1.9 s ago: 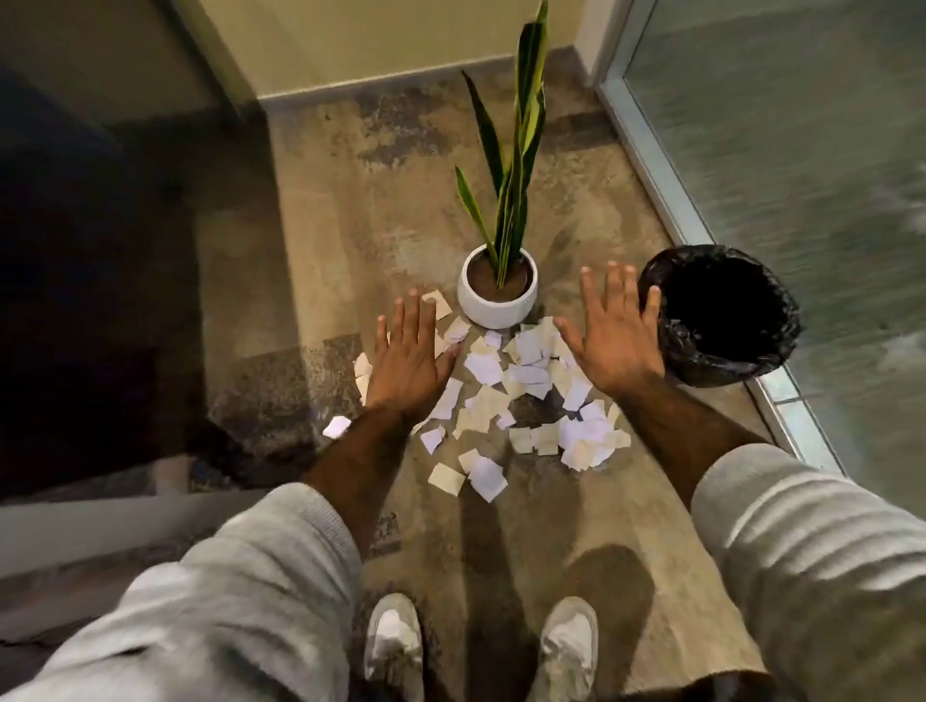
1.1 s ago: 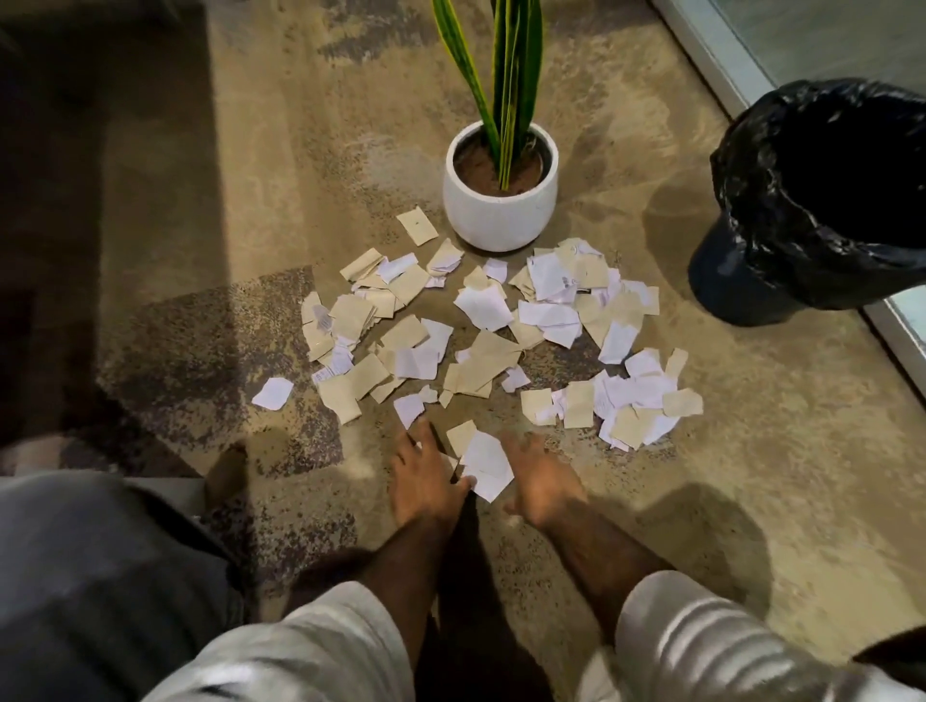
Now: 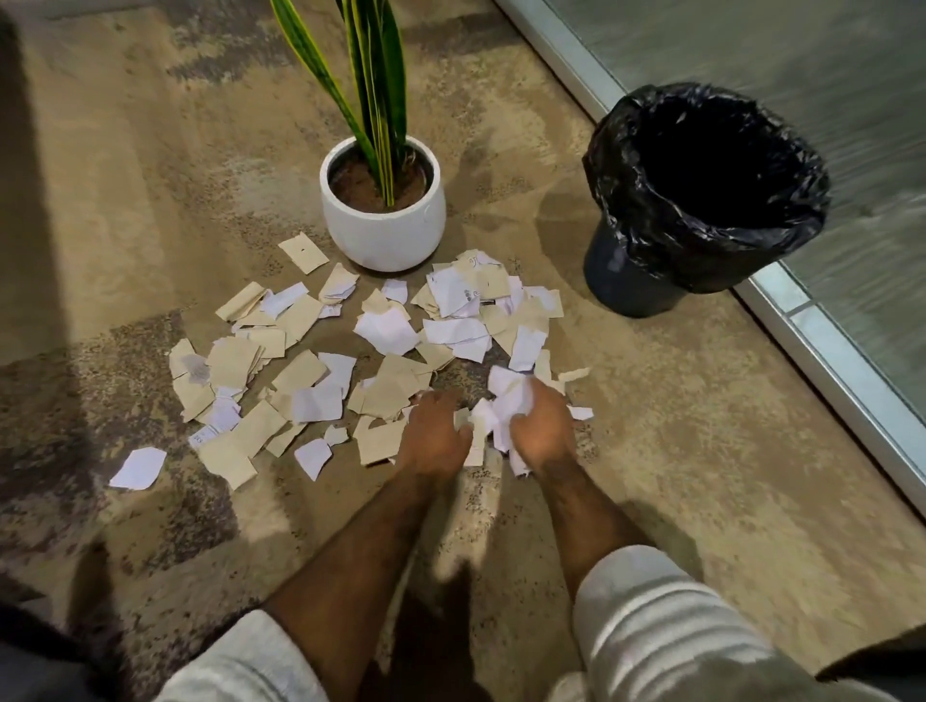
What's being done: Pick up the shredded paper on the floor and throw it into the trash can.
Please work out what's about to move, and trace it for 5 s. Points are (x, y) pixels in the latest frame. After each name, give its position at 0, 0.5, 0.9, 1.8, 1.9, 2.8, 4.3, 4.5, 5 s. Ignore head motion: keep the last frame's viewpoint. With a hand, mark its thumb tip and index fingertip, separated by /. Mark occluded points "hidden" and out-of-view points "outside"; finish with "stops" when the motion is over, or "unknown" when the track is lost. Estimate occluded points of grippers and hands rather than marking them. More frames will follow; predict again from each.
bunch of torn paper scraps: (496, 415) (495, 425) (495, 389) (727, 102) (729, 121) hidden hidden hidden hidden
bunch of torn paper scraps: hidden hidden hidden hidden hidden (427, 430) (407, 437) (411, 433) (402, 427)
left hand: (468, 423)/(457, 390) (497, 410)/(487, 390) (483, 380)/(490, 375) (700, 115)/(720, 89) (713, 122)/(718, 107) (388, 314)/(373, 301) (345, 421)/(318, 416) (343, 421)/(311, 413) (387, 432)/(372, 415)
right hand: (521, 416)/(527, 391) (490, 411)/(510, 401) (504, 393)/(505, 373) (717, 123)/(731, 105) (719, 132)/(735, 128) (478, 284)/(475, 283) (470, 431)/(485, 412) (462, 397)/(480, 386) (397, 439)/(406, 405)

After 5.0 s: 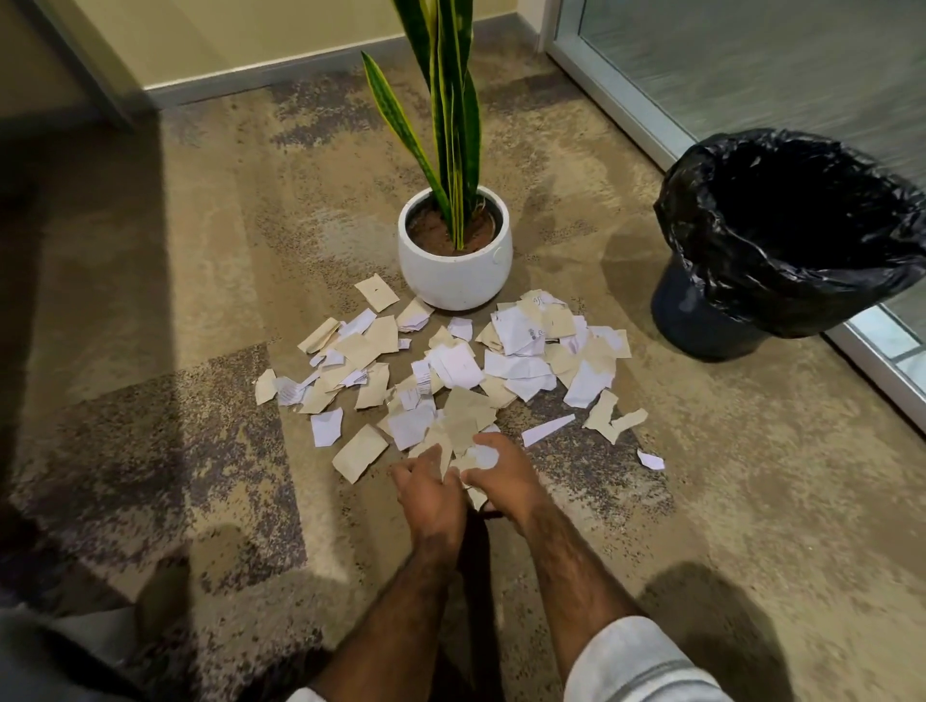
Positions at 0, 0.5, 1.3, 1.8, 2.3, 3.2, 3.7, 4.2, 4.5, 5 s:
bunch of torn paper scraps: (469, 463) (475, 435) (692, 200) (824, 189) hidden hidden hidden hidden hidden hidden
left hand: (452, 468)/(437, 450) (455, 438)/(451, 419) (656, 206)/(659, 179) (801, 176)/(821, 167) (619, 260)/(616, 247) (450, 447)/(416, 430) (457, 466)/(422, 437) (438, 435)/(417, 429) (437, 375)/(413, 379) (475, 402)/(479, 378)
right hand: (462, 475)/(471, 441) (467, 441)/(464, 420) (677, 226)/(670, 199) (834, 177)/(834, 172) (792, 149)/(770, 162) (575, 421)/(591, 408) (599, 433)/(624, 423) (597, 436)/(606, 414) (568, 387)/(564, 393) (482, 406)/(485, 383)

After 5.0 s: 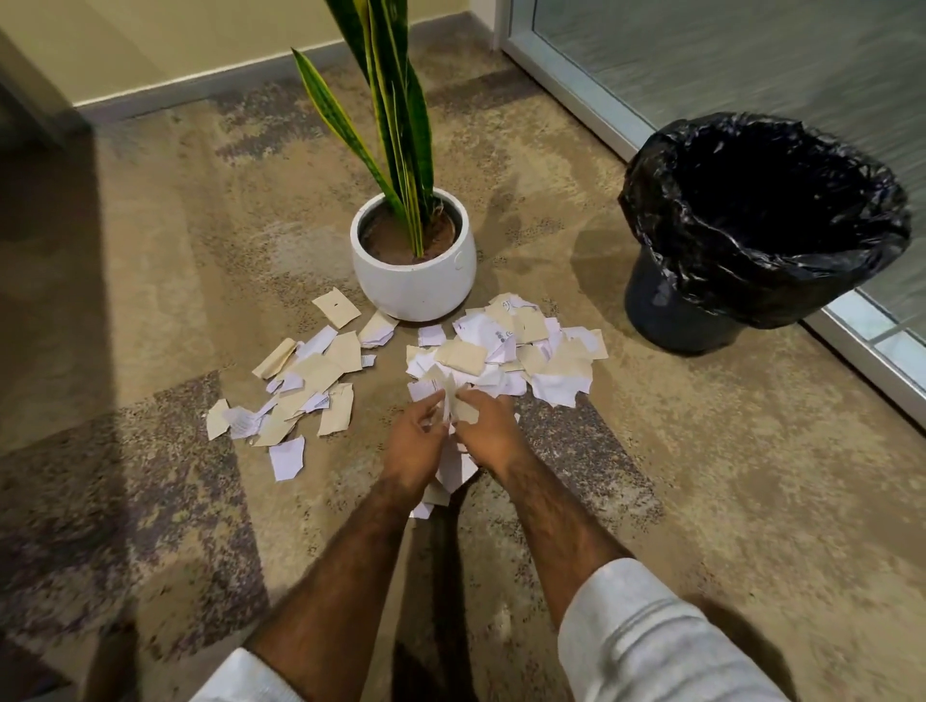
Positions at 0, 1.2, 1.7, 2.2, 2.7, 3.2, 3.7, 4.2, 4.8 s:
bunch of torn paper scraps: (451, 423) (804, 107) (760, 214) hidden hidden hidden hidden hidden hidden
bunch of torn paper scraps: hidden hidden hidden (462, 446) (440, 457) (443, 452) (440, 471) (455, 476) (457, 475)
left hand: (444, 420)/(448, 393) (757, 138)/(789, 98) (730, 188)/(783, 161) (429, 418)/(418, 406) (439, 488)/(410, 464) (442, 478)/(434, 472) (456, 499)/(417, 468) (443, 498)/(426, 483) (448, 494)/(434, 478)
right hand: (454, 423)/(456, 397) (769, 131)/(767, 119) (799, 189)/(777, 177) (508, 345)/(506, 327) (474, 440)/(464, 428) (476, 449)/(479, 422) (431, 458)/(426, 411) (467, 450)/(461, 448) (476, 446)/(453, 441)

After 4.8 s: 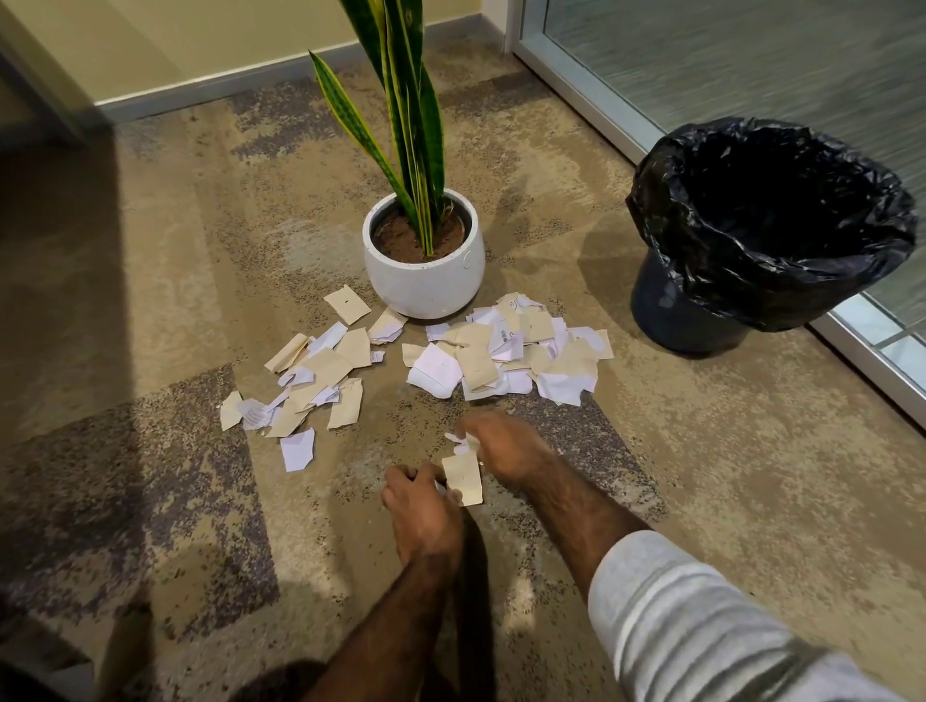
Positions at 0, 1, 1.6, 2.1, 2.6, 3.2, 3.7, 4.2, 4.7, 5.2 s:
bunch of torn paper scraps: (463, 469) (452, 379) (723, 115) (813, 185) hidden hidden hidden hidden hidden hidden
bunch of torn paper scraps: (311, 379) (311, 379) (311, 379) (311, 379) (311, 379) (347, 365) (345, 373) (356, 379) (348, 402) (375, 399)
left hand: (454, 488)/(441, 472) (437, 388)/(427, 377) (707, 156)/(716, 134) (784, 174)/(775, 175) (388, 346)/(362, 323) (321, 382)/(293, 360) (286, 399)/(245, 381) (290, 401)/(246, 382) stops
right hand: (482, 441)/(460, 436) (480, 387)/(480, 379) (730, 155)/(727, 146) (809, 201)/(830, 191) (515, 260)/(503, 259) (433, 396)/(424, 401) (316, 358)/(313, 325) (318, 347)/(336, 324) (280, 390)/(274, 368) (353, 465)/(334, 430)

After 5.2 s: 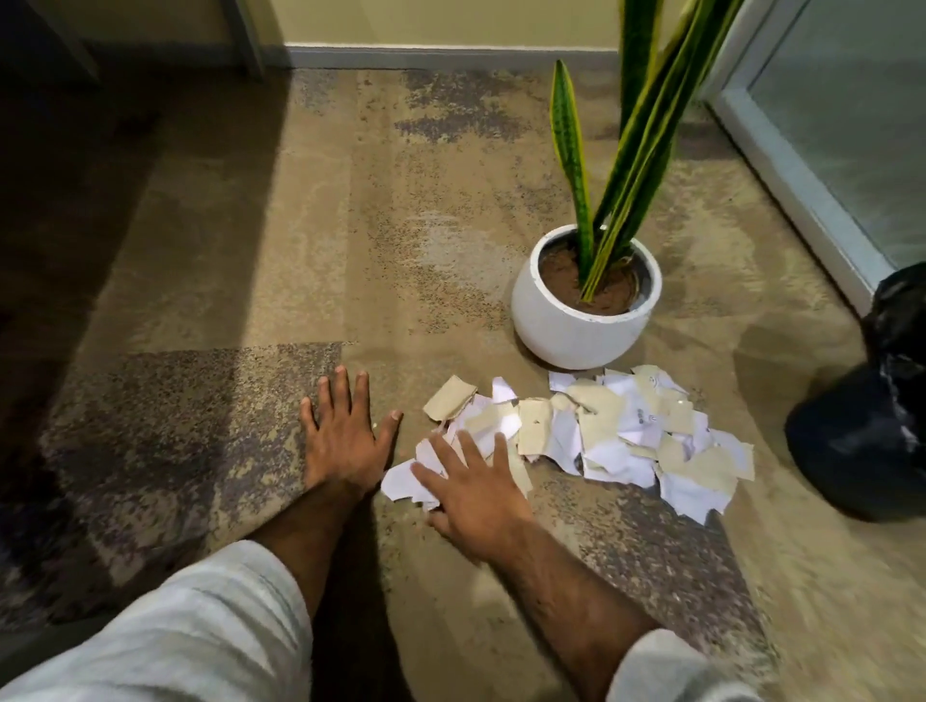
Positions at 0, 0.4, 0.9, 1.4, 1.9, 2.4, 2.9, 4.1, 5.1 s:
bunch of torn paper scraps: (477, 434) (504, 457) (509, 461) (533, 466) (681, 411) outside hidden hidden hidden
bunch of torn paper scraps: hidden hidden hidden hidden hidden hidden hidden (566, 455) (573, 507)
left hand: (393, 408)/(358, 373) (468, 422)/(442, 392) (484, 459)/(474, 434) (520, 472)/(525, 442) (658, 400)/(666, 378) outside outside (527, 503)/(482, 481) (507, 489)/(485, 467)
right hand: (442, 503)/(431, 455) (576, 467)/(581, 428) (504, 505)/(550, 437) (515, 492)/(529, 451) (668, 415)/(680, 383) outside outside (657, 482)/(657, 474) (623, 577)/(650, 494)

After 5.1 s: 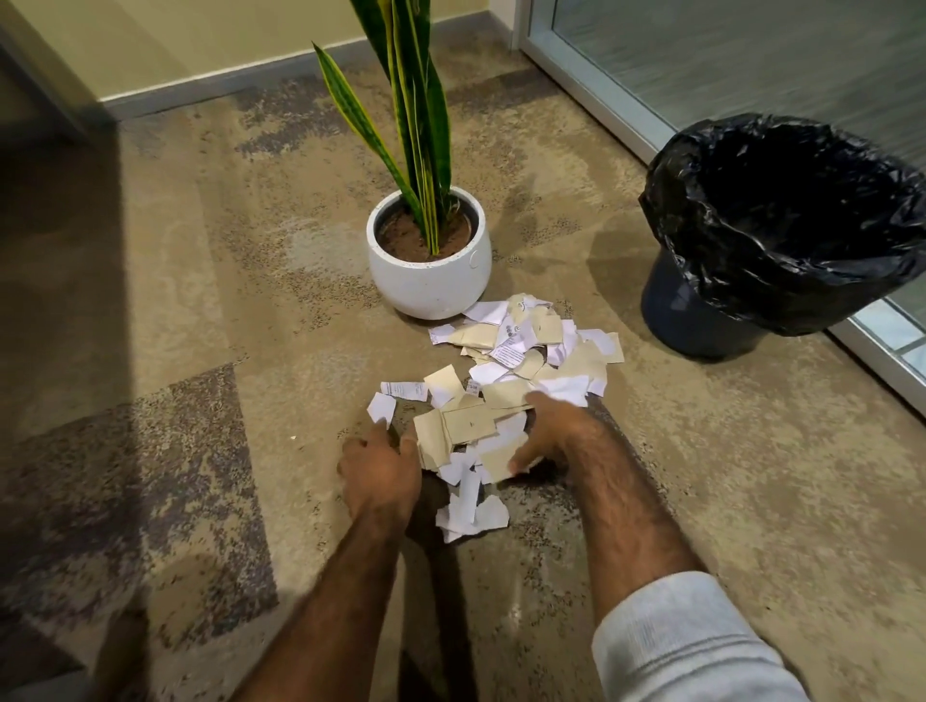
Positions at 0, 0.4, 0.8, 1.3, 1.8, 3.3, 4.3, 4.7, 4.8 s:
bunch of torn paper scraps: (467, 431) (454, 439) (464, 407) (575, 188) (810, 171) hidden hidden hidden hidden
bunch of torn paper scraps: hidden hidden hidden (482, 473) (482, 473) (475, 457) (468, 420) (464, 425) (460, 417)
left hand: (406, 437)/(388, 426) (453, 447)/(446, 423) (447, 405)/(461, 384) (583, 202)/(599, 191) (792, 159)/(833, 142) (370, 391)/(384, 407) (457, 413)/(464, 392) (430, 420)/(413, 407) (454, 415)/(435, 395)
right hand: (515, 472)/(532, 399) (454, 465)/(455, 414) (452, 408)/(452, 388) (585, 234)/(588, 199) (789, 199)/(807, 197) (438, 619)/(419, 579) (464, 456)/(479, 398) (476, 472)/(491, 388) (463, 460)/(476, 386)

